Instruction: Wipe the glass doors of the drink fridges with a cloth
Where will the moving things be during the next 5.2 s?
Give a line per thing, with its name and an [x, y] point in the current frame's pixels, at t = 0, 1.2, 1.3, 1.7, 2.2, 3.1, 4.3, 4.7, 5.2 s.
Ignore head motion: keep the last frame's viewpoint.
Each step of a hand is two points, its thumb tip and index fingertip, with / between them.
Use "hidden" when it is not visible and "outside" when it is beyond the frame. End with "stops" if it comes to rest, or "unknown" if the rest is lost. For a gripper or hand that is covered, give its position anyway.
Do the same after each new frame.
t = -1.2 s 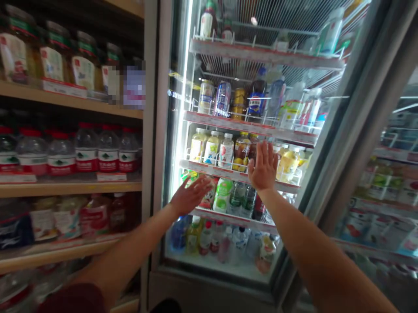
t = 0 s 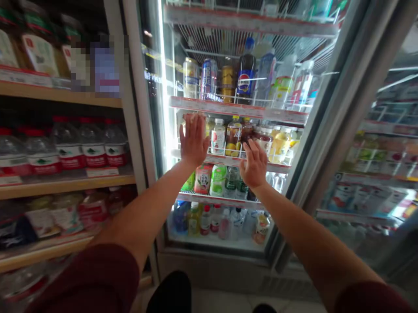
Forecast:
small beige patterned cloth: [195, 123] [225, 119] [224, 121] [246, 108] [249, 126] [235, 137] [230, 179] [239, 150] [209, 147]
left hand: [210, 136]/[203, 118] [200, 160]/[198, 144] stops
right hand: [244, 158]/[244, 142] [236, 127]/[221, 113] [233, 131]/[220, 116] [251, 121]/[241, 107] [252, 133]/[244, 120] [240, 147]/[230, 135] [238, 177]/[223, 174] [246, 157]/[234, 146] [216, 146]/[206, 138]

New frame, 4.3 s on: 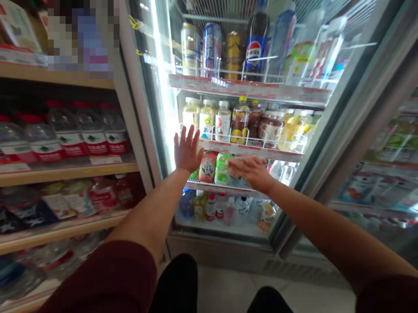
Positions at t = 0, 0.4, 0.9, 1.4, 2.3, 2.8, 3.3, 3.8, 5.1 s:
small beige patterned cloth: [235, 168] [246, 136] [212, 133] [220, 156] [234, 165] [216, 171] [217, 168] [233, 188] [197, 189]
right hand: [244, 166]/[228, 162] [253, 144]/[240, 132] [220, 132]/[208, 123] [227, 156]/[212, 151] [241, 168]/[226, 161] [221, 174]/[210, 170] [225, 168]/[211, 162] [239, 190]/[227, 183] [197, 199]/[189, 193]

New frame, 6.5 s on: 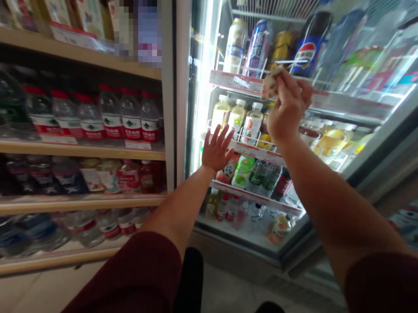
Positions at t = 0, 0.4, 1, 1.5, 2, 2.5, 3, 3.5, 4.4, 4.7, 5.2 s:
small beige patterned cloth: [274, 83] [282, 47] [303, 113] [315, 144] [319, 155] [288, 160] [249, 164] [245, 162] [255, 144] [238, 155] [242, 112]
right hand: [275, 100]/[273, 83] [282, 63]/[280, 41] [311, 123]/[307, 104] [319, 156]/[314, 140] [317, 170]/[318, 154] [290, 175]/[291, 160] [255, 176]/[251, 162] [252, 171]/[246, 157] [264, 153]/[256, 138] [249, 160]/[238, 148] [252, 114]/[240, 102]

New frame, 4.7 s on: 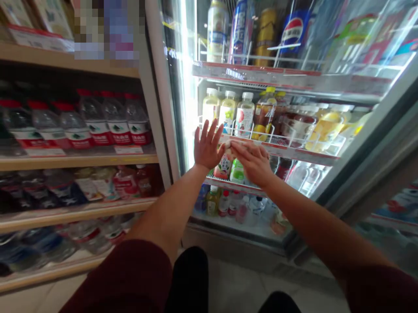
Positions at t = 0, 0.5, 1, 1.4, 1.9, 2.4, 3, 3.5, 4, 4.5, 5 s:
small beige patterned cloth: [230, 150] [229, 103] [258, 91] [262, 172] [273, 200] [270, 216] [236, 192] [217, 193] [219, 185] [280, 134] [271, 57]
right hand: [242, 154]/[229, 142] [240, 105]/[226, 93] [267, 99]/[253, 88] [273, 172]/[257, 170] [284, 196]/[272, 192] [281, 215]/[265, 214] [242, 195]/[228, 189] [221, 199]/[212, 195] [225, 191]/[214, 187] [293, 143]/[281, 130] [283, 78]/[274, 49]

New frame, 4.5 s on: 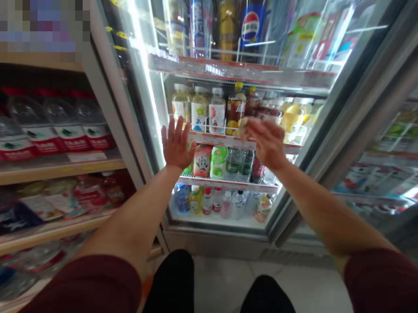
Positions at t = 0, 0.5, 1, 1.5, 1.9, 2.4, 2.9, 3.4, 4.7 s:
small beige patterned cloth: [247, 130] [228, 53] [174, 21] [247, 48] [216, 134] [208, 134] [263, 152] [216, 165] [224, 119]
right hand: [260, 137]/[248, 125] [242, 74]/[230, 45] [196, 35]/[172, 8] [259, 68]/[245, 46] [224, 145]/[210, 130] [270, 137]/[276, 116] [275, 146]/[286, 127] [277, 147]/[287, 129] [278, 150]/[284, 132]

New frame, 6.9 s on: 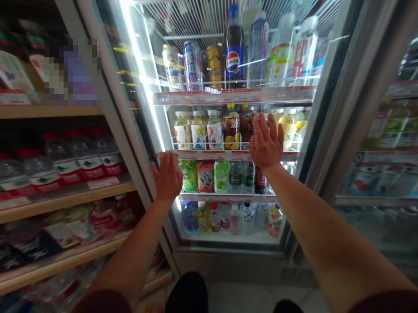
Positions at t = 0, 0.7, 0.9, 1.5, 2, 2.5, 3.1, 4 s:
small beige patterned cloth: [167, 159] [154, 140] [201, 183] [209, 174] [221, 164] [212, 147] [232, 171] [171, 139]
left hand: [179, 171]/[173, 155] [169, 150]/[160, 133] [201, 191]/[205, 176] [210, 181]/[220, 168] [220, 173]/[230, 161] [213, 156]/[219, 141] [226, 178]/[242, 180] [185, 154]/[181, 137]

